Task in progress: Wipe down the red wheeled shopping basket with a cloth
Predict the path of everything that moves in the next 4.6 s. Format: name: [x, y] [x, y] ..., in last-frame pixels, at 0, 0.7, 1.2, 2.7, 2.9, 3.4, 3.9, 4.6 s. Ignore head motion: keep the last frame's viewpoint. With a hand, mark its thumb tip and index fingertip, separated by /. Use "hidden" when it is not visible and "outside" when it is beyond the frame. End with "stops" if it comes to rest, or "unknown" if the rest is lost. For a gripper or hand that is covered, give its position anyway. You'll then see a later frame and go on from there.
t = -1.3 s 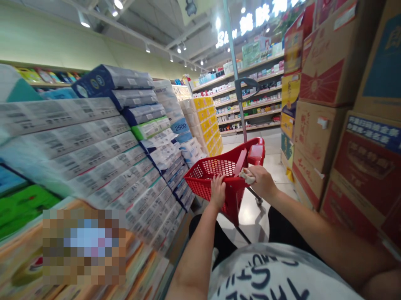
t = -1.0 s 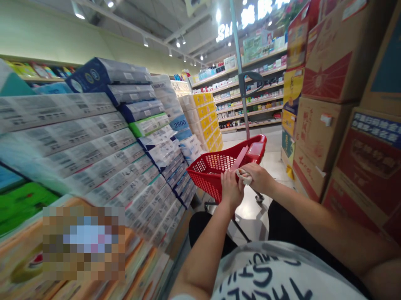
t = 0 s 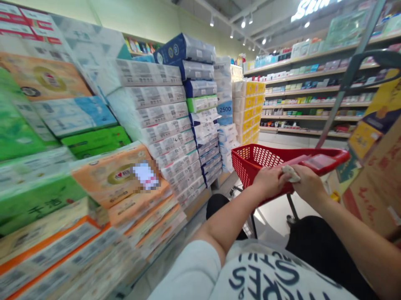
red wheeled shopping basket: [276, 167] [281, 166] [286, 165] [281, 165] stops
beige cleaning cloth: [290, 173] [287, 176] [286, 171] [280, 170] [279, 170] [281, 168] [275, 168] [279, 167]
left hand: [291, 176]/[286, 173] [280, 170]/[277, 174] [274, 168]/[275, 174] [269, 169]/[270, 175] stops
right hand: [291, 175]/[286, 173] [288, 179]/[281, 168] [284, 174]/[275, 167] [284, 179]/[270, 169] [283, 181]/[269, 171] [289, 181]/[275, 171] [287, 182]/[274, 177] [290, 180]/[276, 170]

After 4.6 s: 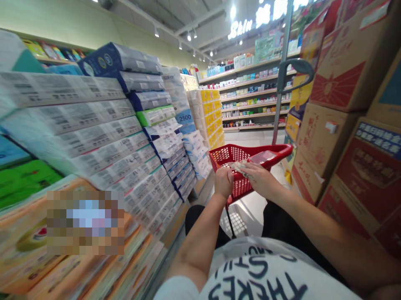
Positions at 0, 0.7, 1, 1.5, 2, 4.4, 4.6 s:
beige cleaning cloth: [239, 167] [235, 169] [238, 168] [243, 163] [240, 158] [233, 157] [234, 156]
left hand: [230, 171]/[233, 175] [229, 171]/[232, 177] [229, 171]/[232, 176] [229, 171]/[231, 177] [246, 167]/[240, 169] [231, 163]/[228, 168] [230, 162]/[228, 166]
right hand: [249, 176]/[238, 170] [247, 179]/[236, 173] [249, 179]/[239, 172] [254, 173]/[243, 166] [250, 172]/[242, 168] [234, 156]/[236, 157] [234, 153]/[237, 155]

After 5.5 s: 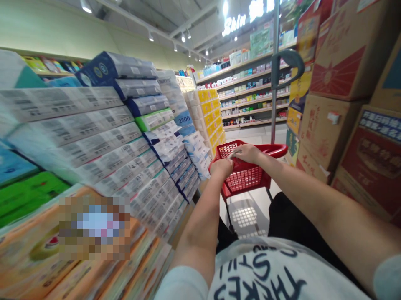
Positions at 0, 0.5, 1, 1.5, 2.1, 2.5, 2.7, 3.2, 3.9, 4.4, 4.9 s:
beige cleaning cloth: [233, 155] [235, 156] [234, 156] [236, 152] [241, 153] [235, 154] [237, 153] [237, 153] [241, 151] [242, 151] [235, 154]
right hand: [235, 153]/[233, 156] [236, 152]/[237, 154] [238, 154]/[239, 154] [241, 153]/[242, 153] [242, 150]/[244, 152] [238, 154]/[239, 153] [236, 152]/[239, 153] [239, 151]/[241, 153] [241, 153]/[241, 154] [243, 153]/[244, 153] [237, 157]/[239, 155]

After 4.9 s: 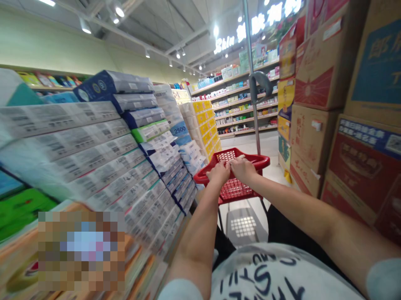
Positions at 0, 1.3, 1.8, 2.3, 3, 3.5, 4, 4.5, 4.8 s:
right hand: [233, 165]/[234, 163] [231, 170]/[228, 165] stops

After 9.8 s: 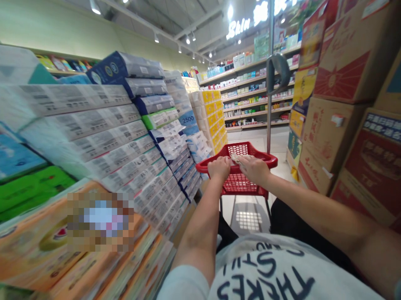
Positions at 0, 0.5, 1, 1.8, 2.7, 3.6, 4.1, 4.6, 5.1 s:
beige cleaning cloth: [235, 158] [240, 159] [244, 158] [243, 157] [244, 164] stops
left hand: [227, 159]/[227, 160] [228, 159]/[228, 160] [226, 159]/[227, 160] [232, 158]/[231, 159] [234, 157]/[236, 158] [234, 155]/[233, 158] stops
right hand: [241, 166]/[236, 159] [240, 161]/[242, 158] [243, 160]/[244, 157] [244, 159]/[246, 158] [242, 162]/[244, 165] [243, 163]/[240, 159] stops

